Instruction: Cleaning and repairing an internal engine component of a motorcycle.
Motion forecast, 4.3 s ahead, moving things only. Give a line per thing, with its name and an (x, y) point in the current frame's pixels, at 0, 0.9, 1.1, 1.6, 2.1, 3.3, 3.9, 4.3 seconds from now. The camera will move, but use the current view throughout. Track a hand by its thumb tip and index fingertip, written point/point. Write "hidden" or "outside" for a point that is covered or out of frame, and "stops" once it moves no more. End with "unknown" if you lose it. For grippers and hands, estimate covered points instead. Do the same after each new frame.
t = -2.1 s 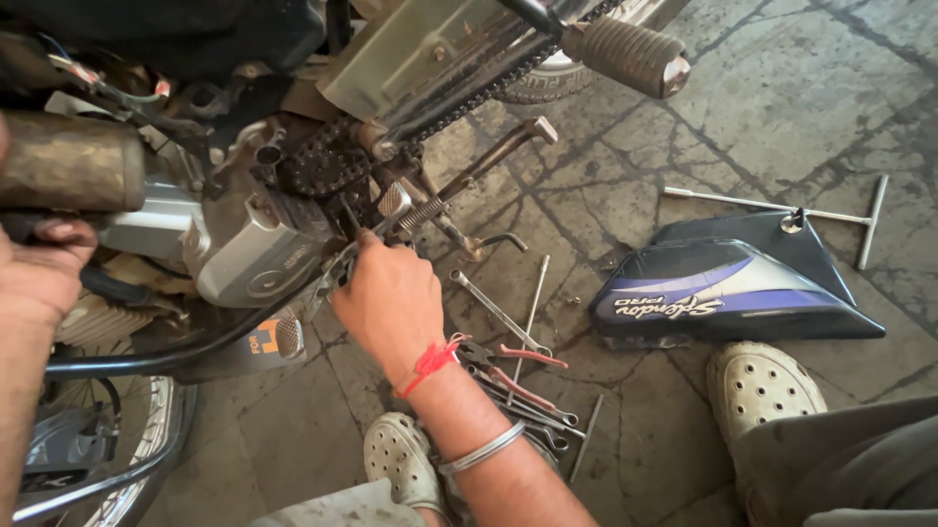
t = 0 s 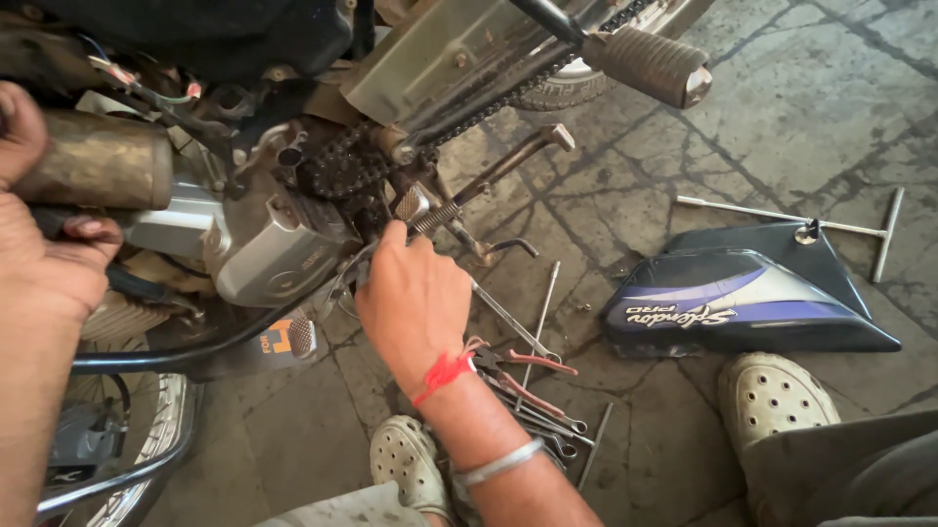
rusty metal oil can: (91, 161) (40, 143) (47, 144) (35, 147) (40, 148) (39, 143) (81, 130) (71, 137)
green-handled screwdriver: (390, 220) (422, 214) (419, 209) (407, 206) (406, 213) (546, 259) (515, 261) (512, 258)
left hand: outside outside/(12, 106) outside/(12, 104) outside outside/(4, 107) outside/(0, 101) (23, 51)/(33, 95) (21, 61)/(30, 96)
right hand: (383, 277)/(401, 252) (413, 229)/(426, 206) (416, 221)/(432, 204) (408, 225)/(422, 202) (407, 225)/(418, 210) (550, 274)/(552, 265) (516, 284)/(519, 266) (513, 262)/(514, 260)

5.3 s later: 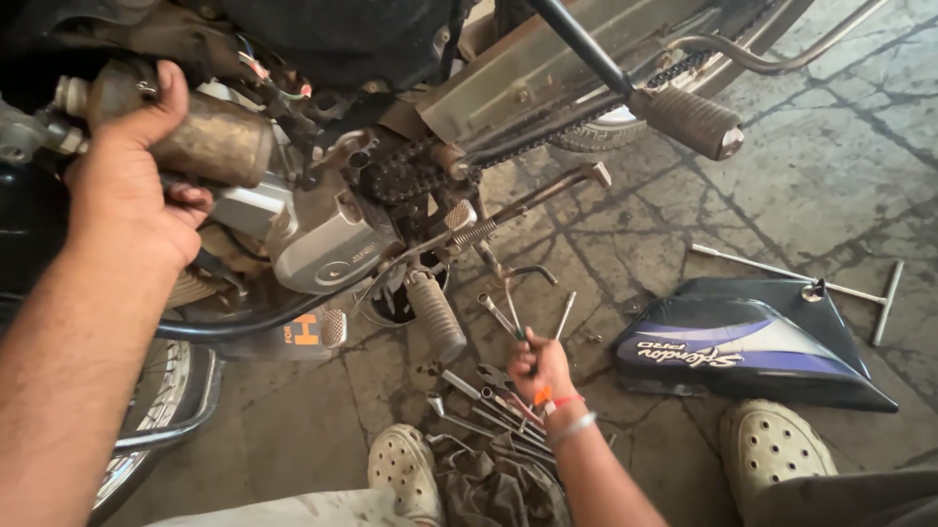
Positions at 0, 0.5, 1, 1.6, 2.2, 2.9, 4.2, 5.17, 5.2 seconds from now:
rusty metal oil can: (183, 129) (193, 118) (183, 110) (186, 107) (181, 114) stops
green-handled screwdriver: (520, 331) (505, 230) (451, 241) (451, 222) hidden hidden hidden hidden hidden
left hand: (176, 65)/(161, 97) (185, 52)/(168, 82) (168, 46)/(155, 76) (175, 41)/(161, 75) (173, 49)/(155, 79) (173, 45)/(158, 78) (170, 50)/(142, 74) stops
right hand: (528, 333)/(526, 342) (528, 245)/(530, 225) (461, 252)/(457, 234) (461, 222)/(453, 209) (466, 173)/(470, 174) (472, 140)/(482, 139) (471, 154)/(475, 152) (442, 182)/(442, 183) (441, 184)/(440, 184)

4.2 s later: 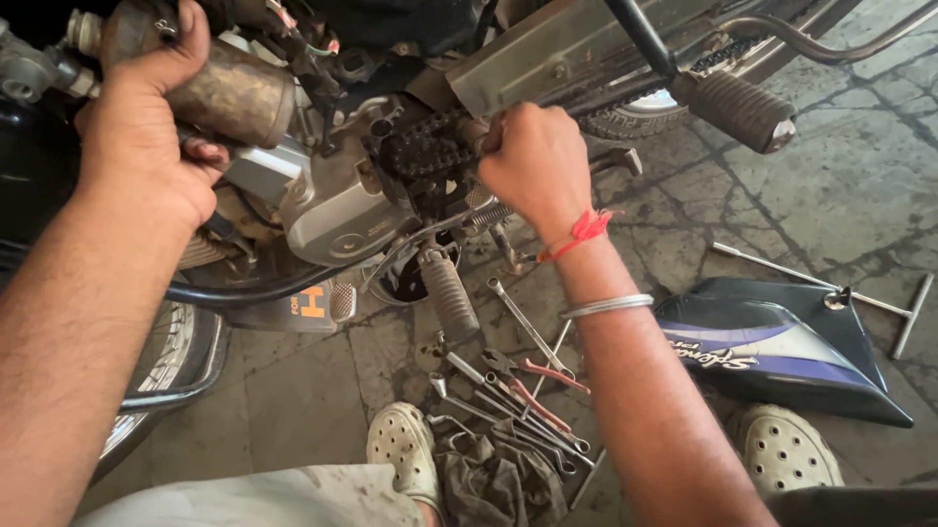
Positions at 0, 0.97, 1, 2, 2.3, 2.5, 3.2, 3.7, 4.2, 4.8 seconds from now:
right hand: (493, 143)/(497, 141) (462, 169)/(461, 170) (460, 171)/(459, 171) (485, 130)/(499, 134) (480, 133)/(493, 139) (481, 134)/(488, 140) (473, 143)/(484, 147) (471, 141)/(482, 153) (479, 146)/(485, 144) (473, 149)/(479, 145)

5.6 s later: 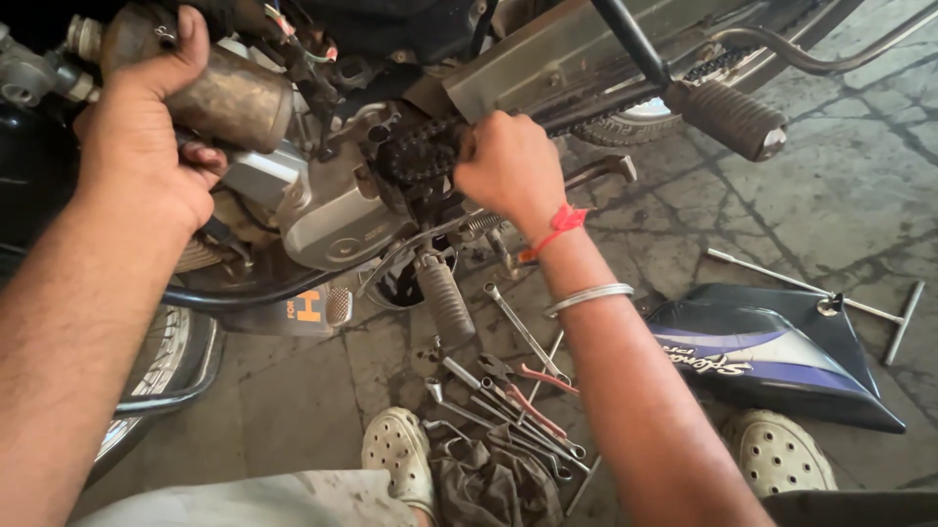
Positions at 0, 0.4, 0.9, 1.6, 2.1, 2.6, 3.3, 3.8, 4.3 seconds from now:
rusty metal oil can: (202, 88) (211, 92) (210, 86) (213, 74) (220, 76) (233, 73) (240, 65) (248, 64) (263, 67)
green-handled screwdriver: hidden (496, 145) (513, 146) (491, 192) (454, 223) (551, 223) hidden hidden hidden
left hand: (201, 20)/(184, 57) (215, 22)/(188, 53) (209, 22)/(189, 56) (204, 14)/(181, 46) (215, 10)/(188, 49) (222, 14)/(203, 59) (225, 1)/(226, 57) outside/(239, 42) (269, 21)/(255, 44)
right hand: (472, 149)/(478, 155) (507, 141)/(517, 139) (533, 149)/(531, 141) (473, 180)/(483, 176) (453, 221)/(464, 215) (560, 256)/(565, 221) unknown

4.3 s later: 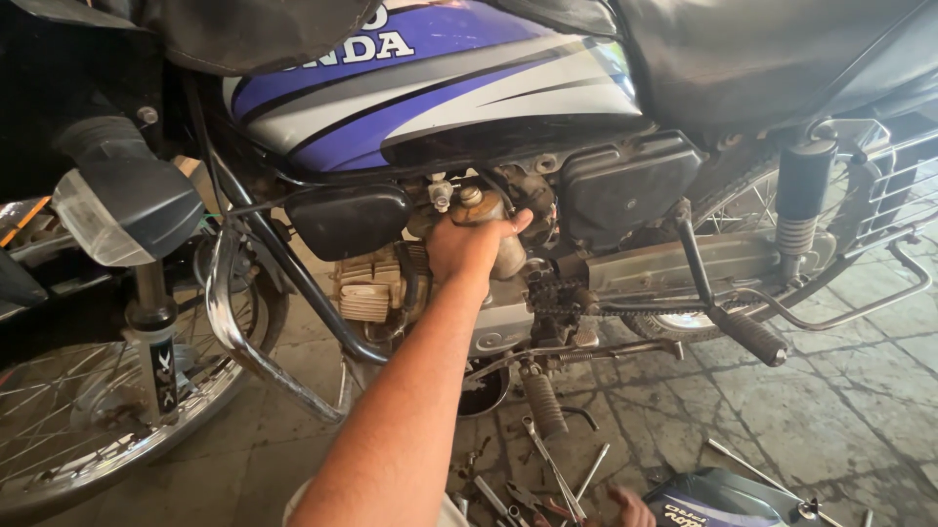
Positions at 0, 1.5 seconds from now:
rusty metal oil can: (490, 231) (425, 222)
left hand: (522, 220)/(478, 217) (448, 244)/(441, 201)
right hand: (599, 520)/(612, 499) (505, 183)/(500, 175)

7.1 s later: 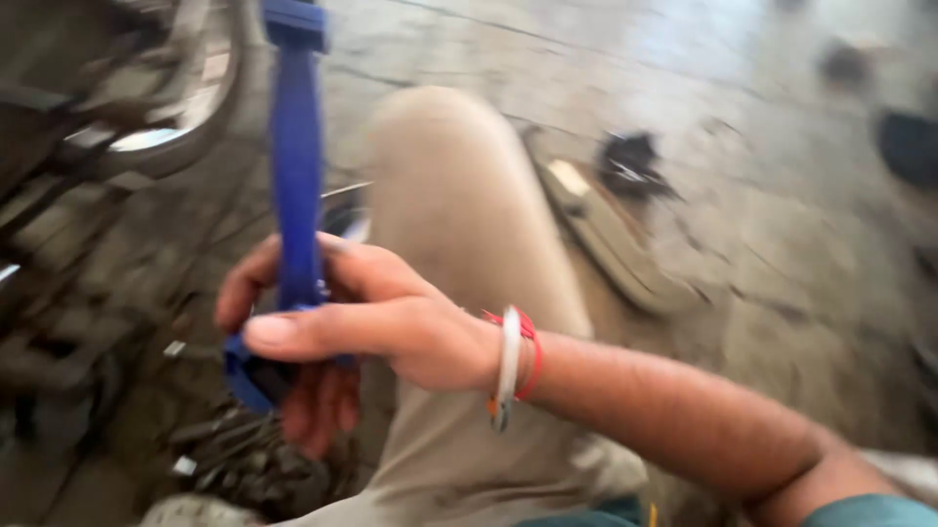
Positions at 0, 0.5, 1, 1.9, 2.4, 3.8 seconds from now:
rusty metal oil can: hidden outside (120, 286) (155, 310) (159, 319) (130, 339)
blue chain cleaning brush: (298, 183) (138, 172) (206, 204) (247, 238) (247, 241) (222, 233)
right hand: (279, 316)/(255, 305) (64, 223)/(43, 233) (129, 236)/(81, 261) (179, 271)/(120, 291) (180, 274)/(122, 296) (149, 283)/(101, 323)

